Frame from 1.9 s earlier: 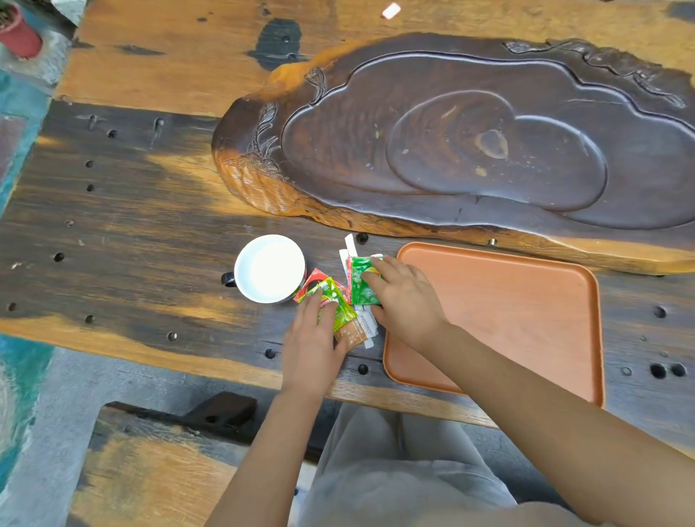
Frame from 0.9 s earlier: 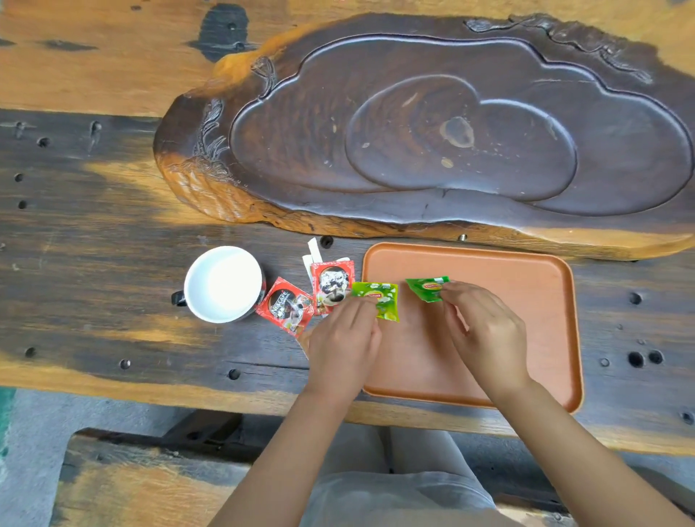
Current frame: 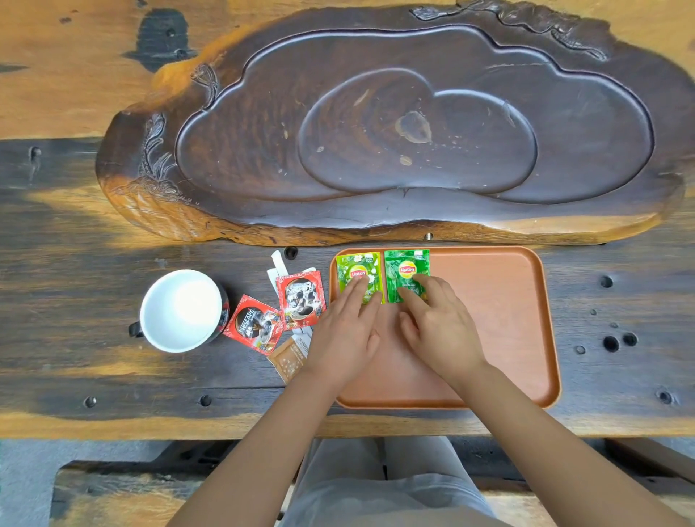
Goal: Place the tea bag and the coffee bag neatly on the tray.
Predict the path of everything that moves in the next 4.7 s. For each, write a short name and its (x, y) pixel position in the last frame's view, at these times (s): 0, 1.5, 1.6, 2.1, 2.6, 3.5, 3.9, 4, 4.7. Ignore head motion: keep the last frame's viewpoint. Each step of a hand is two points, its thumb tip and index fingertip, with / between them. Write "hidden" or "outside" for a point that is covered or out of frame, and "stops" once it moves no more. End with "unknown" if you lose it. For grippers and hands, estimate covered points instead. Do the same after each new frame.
red Nescafe coffee bag: (255, 324) (258, 336) (258, 340) (236, 347) (369, 346) (364, 334) stops
red Nescafe coffee bag: (302, 299) (301, 306) (302, 307) (291, 292) (411, 345) (415, 332) (414, 331) (414, 332) (409, 330)
left hand: (365, 332)/(374, 298) (276, 359)/(250, 336) (275, 362)/(252, 342) (234, 370)/(235, 352) (360, 363)/(366, 347) (378, 378)/(378, 352) (379, 373)/(377, 350) (380, 373)/(379, 347) (288, 387)/(282, 358)
right hand: (408, 314)/(406, 299) (325, 337)/(315, 319) (325, 336)/(317, 323) (317, 311)/(314, 315) (442, 360)/(436, 358) (406, 375)/(406, 342) (406, 374)/(406, 343) (407, 371)/(405, 341) (321, 306)/(311, 288)

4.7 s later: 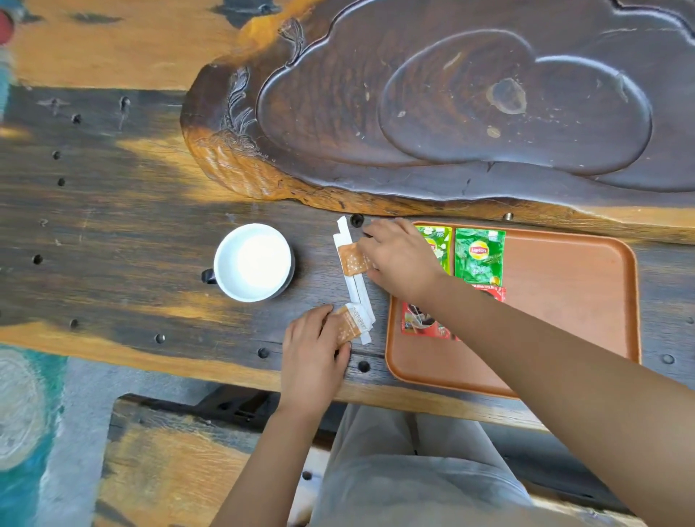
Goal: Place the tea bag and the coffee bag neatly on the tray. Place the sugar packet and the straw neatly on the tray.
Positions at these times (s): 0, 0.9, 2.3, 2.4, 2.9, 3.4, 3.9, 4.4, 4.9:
brown and white sugar packet: (347, 324) (425, 348) (423, 360) stops
brown and white sugar packet: (357, 258) (467, 336) (491, 369) stops
white paper-wrapped straw: (352, 289) (352, 289) (352, 289) (352, 289) (349, 286) (343, 289) (394, 280) (540, 306) (543, 314)
white paper-wrapped straw: (357, 272) (357, 272) (357, 272) (357, 272) (356, 270) (365, 267) (479, 287) (574, 307) (576, 313)
left hand: (342, 352)/(339, 323) (406, 364)/(410, 353) (372, 334)/(367, 313) (355, 312)/(345, 296) (349, 290)/(340, 286) (348, 296)/(339, 306) (388, 287)/(398, 288) (525, 311)/(536, 332) (514, 336)/(544, 290)
right hand: (382, 277)/(374, 258) (479, 341)/(476, 343) (452, 351)/(450, 333) (413, 323)/(414, 308) (361, 271)/(366, 266) (373, 272)/(373, 280) (480, 297)/(484, 306) (581, 316)/(578, 315) (602, 326)/(604, 291)

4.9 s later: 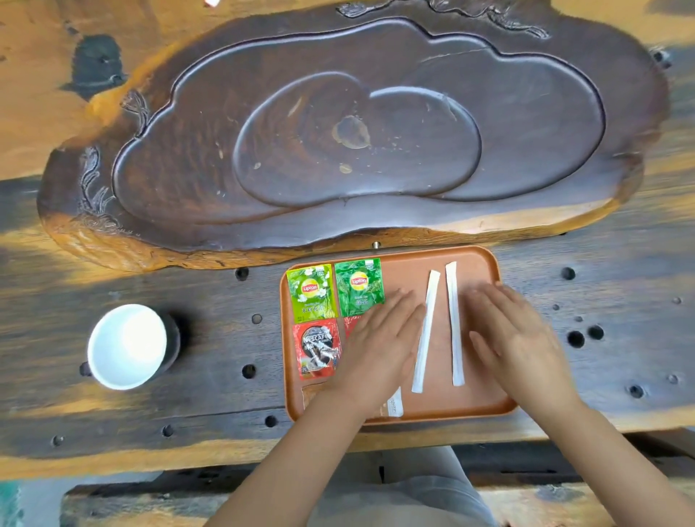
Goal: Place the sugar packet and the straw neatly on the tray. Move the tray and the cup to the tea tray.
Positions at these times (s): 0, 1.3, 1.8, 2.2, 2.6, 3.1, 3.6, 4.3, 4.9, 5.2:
white paper-wrapped straw: (426, 331) (424, 327) (375, 118) stops
white paper-wrapped straw: (455, 324) (463, 329) (412, 113) stops
orange-brown plastic tray: (395, 335) (395, 335) (395, 335) (398, 343) (384, 347) (352, 159) (350, 124) stops
left hand: (404, 359)/(420, 310) (434, 369)/(431, 309) (295, 354)/(272, 344) (276, 367)/(290, 365) (236, 373)/(253, 365) (199, 197)/(217, 186) (223, 152)/(239, 148) (223, 155)/(242, 148) (243, 263)/(251, 264) (161, 336)/(167, 324)
right hand: (478, 332)/(475, 298) (470, 354)/(463, 305) (499, 337)/(518, 298) (519, 343)/(504, 318) (517, 345)/(505, 307) (497, 150)/(480, 119) (472, 111)/(452, 86) (467, 116)/(452, 92) (362, 243)/(356, 232) (321, 314)/(308, 293)

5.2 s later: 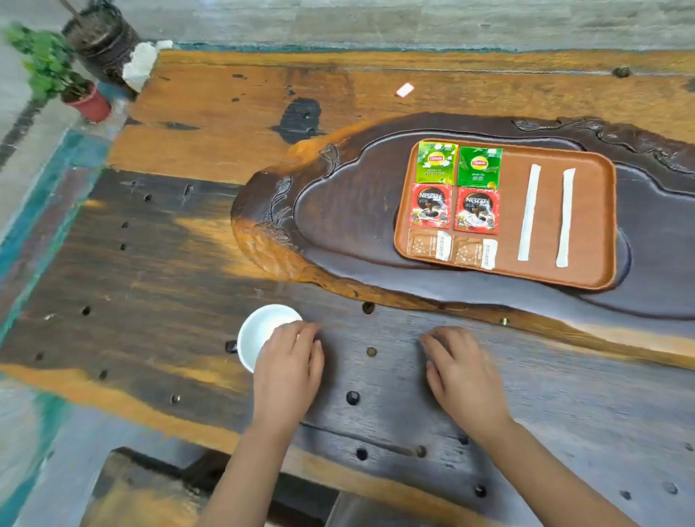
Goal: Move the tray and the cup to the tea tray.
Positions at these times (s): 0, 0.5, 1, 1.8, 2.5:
dark cup with white interior: (269, 338) (275, 339) (281, 327) (356, 191) (361, 182)
left hand: (315, 341)/(315, 332) (237, 349)/(245, 334) (249, 355)/(255, 359) (320, 192)/(324, 192) (327, 181)/(332, 179)

